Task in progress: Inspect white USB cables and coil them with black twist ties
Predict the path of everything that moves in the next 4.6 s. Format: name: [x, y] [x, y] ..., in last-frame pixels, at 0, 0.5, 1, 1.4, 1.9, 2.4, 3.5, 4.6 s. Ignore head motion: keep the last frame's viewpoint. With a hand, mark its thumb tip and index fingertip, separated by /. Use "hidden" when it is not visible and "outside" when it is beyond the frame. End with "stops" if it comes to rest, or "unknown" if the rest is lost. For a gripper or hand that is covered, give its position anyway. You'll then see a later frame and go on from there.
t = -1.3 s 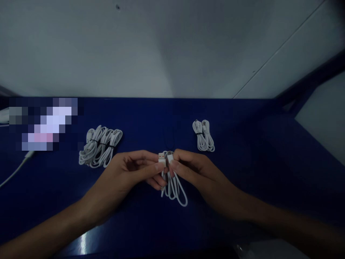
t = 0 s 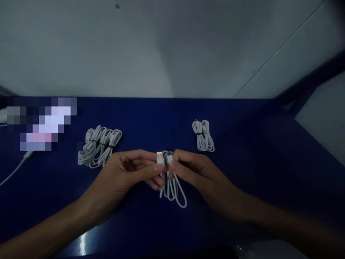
white USB cable: [171, 179] [171, 179] [172, 179] [172, 179] [171, 180] [172, 179] [173, 176] [172, 189]
left hand: [165, 166]/[168, 159] [165, 167]/[167, 159] [164, 168]/[167, 161] [163, 168]/[167, 160] [165, 165]/[167, 163] [164, 166]/[166, 158] [155, 158]/[170, 154] [166, 176]/[157, 176]
right hand: [167, 162]/[167, 182] [166, 162]/[168, 184] [166, 163]/[166, 183] [165, 163]/[166, 184] [170, 158]/[170, 182] [167, 170]/[177, 186] [170, 171]/[175, 184] [164, 176]/[179, 198]

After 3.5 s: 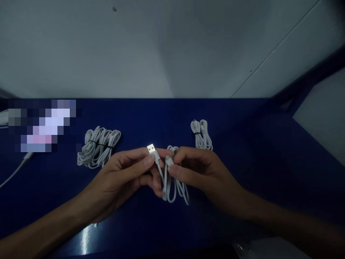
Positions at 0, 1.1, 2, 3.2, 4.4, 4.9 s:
white USB cable: [170, 175] [170, 187] [172, 183] stops
left hand: [153, 158]/[168, 153] [164, 175]/[155, 175] [168, 170]/[169, 166] [164, 173]/[166, 166] [164, 170]/[165, 165] [165, 170]/[165, 165]
right hand: [167, 169]/[172, 183] [162, 175]/[177, 197] [167, 167]/[174, 187] [165, 168]/[174, 187] [166, 167]/[172, 186] [165, 167]/[171, 186]

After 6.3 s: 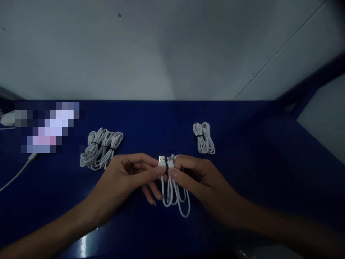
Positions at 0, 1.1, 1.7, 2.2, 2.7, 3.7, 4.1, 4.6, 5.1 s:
right hand: [168, 170]/[172, 188] [168, 170]/[171, 188] [167, 171]/[169, 189] [168, 171]/[172, 190] [168, 170]/[171, 189] [168, 171]/[172, 190] [167, 172]/[175, 192] [167, 171]/[176, 191] [167, 172]/[178, 192]

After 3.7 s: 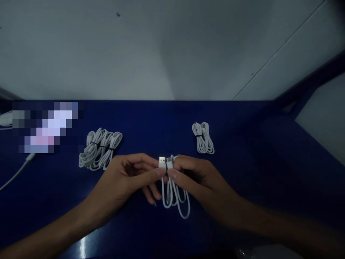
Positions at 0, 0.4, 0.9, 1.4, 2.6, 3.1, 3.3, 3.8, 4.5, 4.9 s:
white USB cable: [174, 186] [175, 187] [175, 187] [175, 186] [170, 169] [168, 168] [168, 166] [170, 166] [170, 166] [169, 169]
left hand: [168, 177]/[170, 168] [166, 177]/[168, 169] [167, 176]/[168, 169] [169, 178]/[169, 169] [156, 161]/[164, 153] [156, 157]/[165, 153] [155, 154]/[164, 152] [163, 161]/[167, 153] [159, 158]/[172, 151] [163, 161]/[174, 152]
right hand: [167, 171]/[171, 191] [166, 172]/[174, 192] [167, 171]/[175, 192] [166, 173]/[177, 193] [178, 156]/[178, 165] [176, 152]/[168, 151] [172, 157]/[161, 150] [171, 163]/[169, 153] [171, 162]/[171, 156] [169, 162]/[171, 159]

